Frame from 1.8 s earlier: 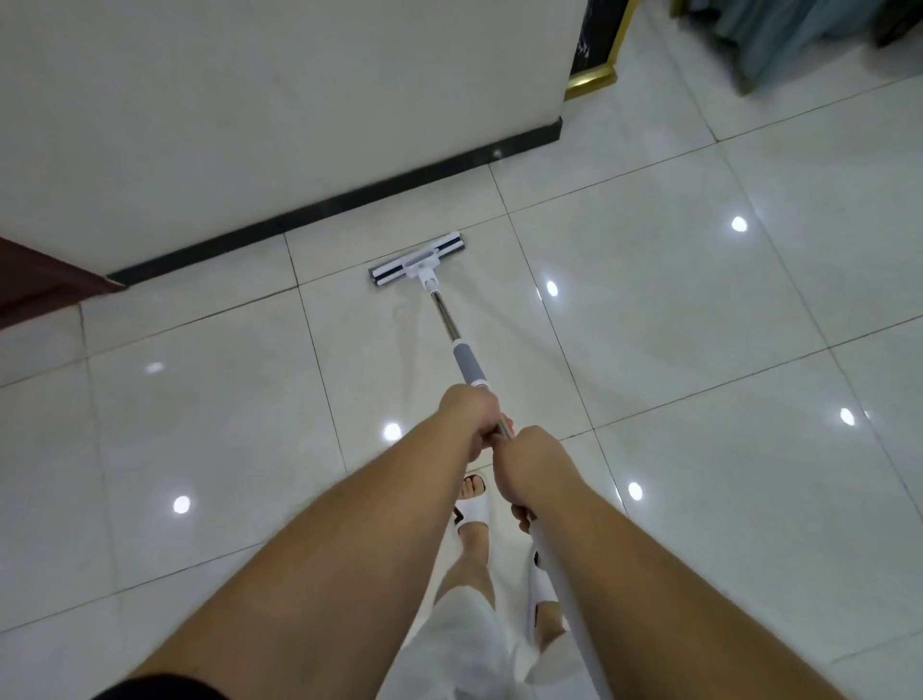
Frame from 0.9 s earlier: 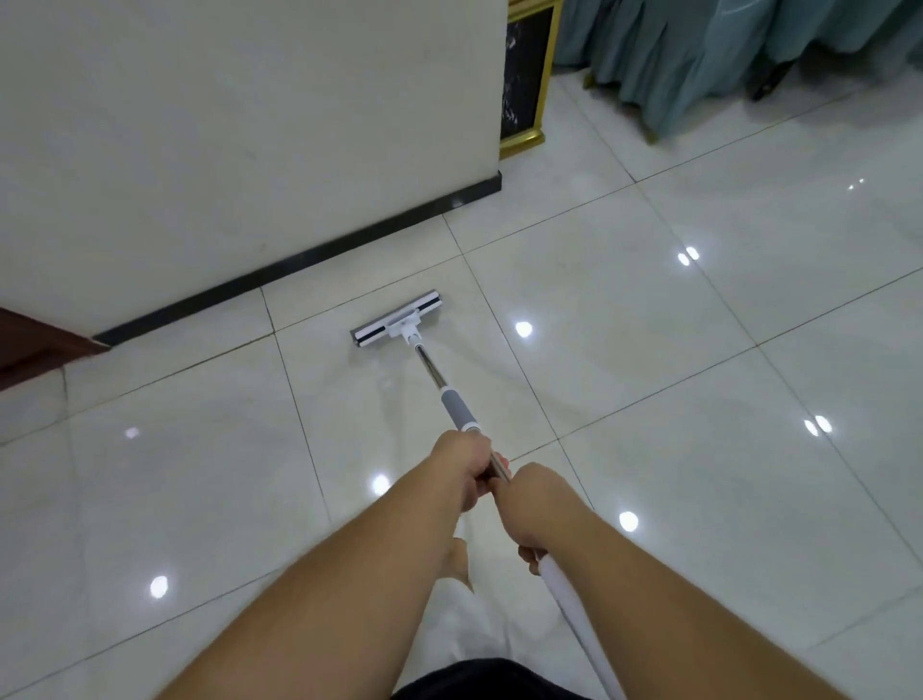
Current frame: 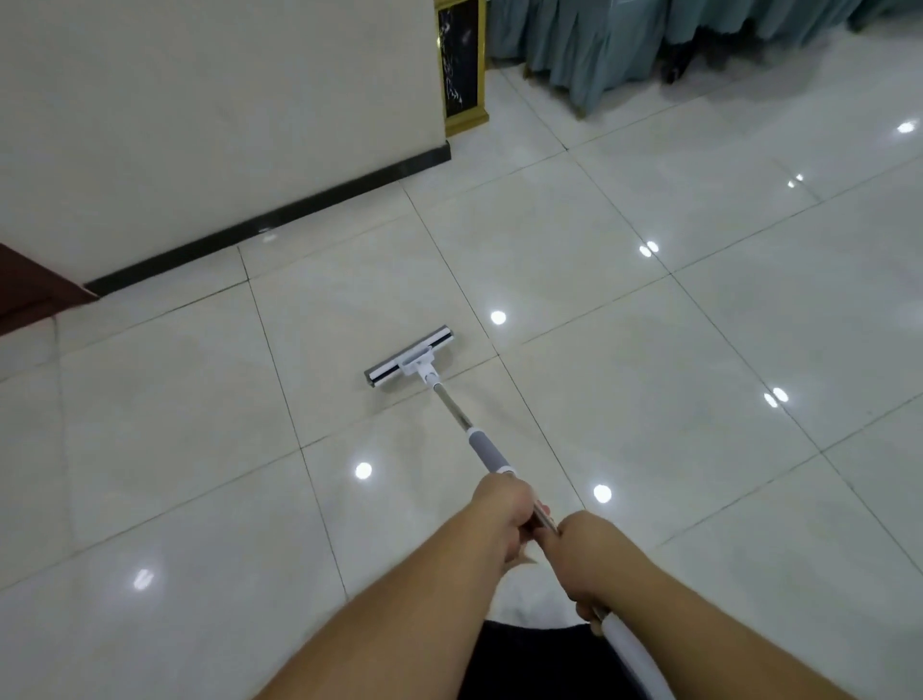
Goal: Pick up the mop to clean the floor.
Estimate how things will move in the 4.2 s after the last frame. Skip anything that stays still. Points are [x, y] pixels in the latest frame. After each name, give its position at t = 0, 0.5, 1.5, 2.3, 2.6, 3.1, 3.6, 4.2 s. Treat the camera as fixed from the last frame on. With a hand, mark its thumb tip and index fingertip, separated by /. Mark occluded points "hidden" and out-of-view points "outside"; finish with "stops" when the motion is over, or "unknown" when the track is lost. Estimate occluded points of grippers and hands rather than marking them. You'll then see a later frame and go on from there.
white and gray mop: [498, 463] [561, 631] outside [577, 472] [534, 392] [509, 281] [447, 188] [407, 124]
left hand: [523, 494]/[534, 500] [587, 673]/[600, 680] outside [586, 499]/[590, 498] [548, 418]/[553, 419] [517, 305]/[522, 311] [460, 215]/[462, 211] [417, 150]/[425, 156]
right hand: [550, 532]/[563, 561] outside outside [628, 539]/[631, 559] [570, 436]/[577, 457] [541, 311]/[549, 320] [466, 203]/[469, 208] [424, 131]/[429, 134]

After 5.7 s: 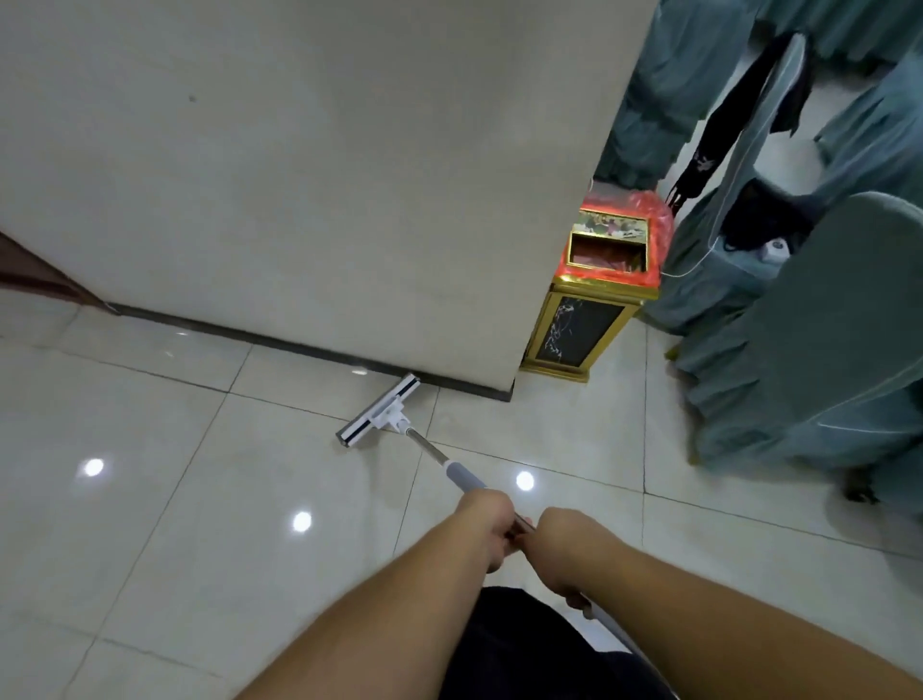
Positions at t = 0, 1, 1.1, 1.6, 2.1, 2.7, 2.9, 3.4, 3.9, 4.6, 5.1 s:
white and gray mop: [473, 485] [598, 370] [606, 369] [644, 383] [699, 368] [645, 353] [592, 351] [457, 334] [345, 310] [180, 279] [51, 260]
left hand: [503, 514]/[513, 518] [626, 376]/[629, 379] [628, 376]/[641, 373] [670, 391]/[669, 388] [729, 379]/[720, 379] [676, 366]/[668, 357] [625, 366]/[616, 357] [494, 344]/[489, 339] [386, 322]/[386, 314] [226, 289]/[222, 282] [100, 271]/[99, 264]
right hand: [546, 551]/[544, 559] [692, 378]/[687, 379] [695, 374]/[697, 378] [728, 379]/[746, 389] [776, 369]/[794, 382] [721, 363]/[743, 368] [661, 357]/[679, 366] [515, 332]/[535, 345] [396, 311]/[414, 325] [234, 280]/[248, 293] [104, 261]/[112, 269]

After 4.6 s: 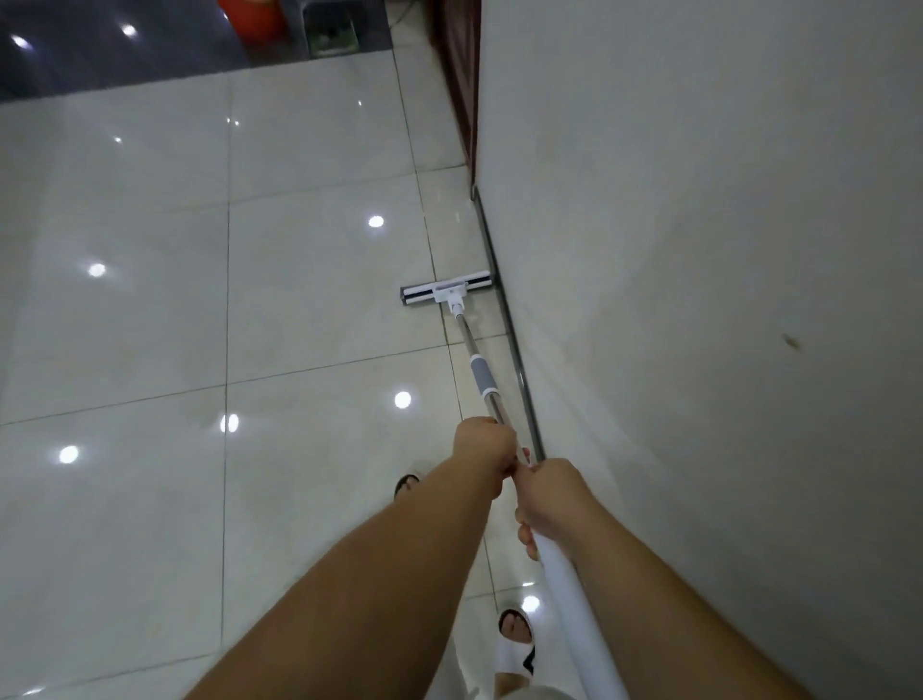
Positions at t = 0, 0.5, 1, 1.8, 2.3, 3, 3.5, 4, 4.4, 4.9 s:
white and gray mop: [487, 388] [438, 231] [435, 129] [399, 7] outside outside outside outside outside outside
left hand: [508, 445]/[513, 439] [454, 280]/[462, 273] [447, 173]/[453, 163] [416, 46]/[419, 51] outside outside outside outside outside outside
right hand: [522, 462]/[514, 498] [464, 286]/[457, 309] [456, 178]/[449, 195] [412, 27]/[408, 29] outside outside outside outside outside outside

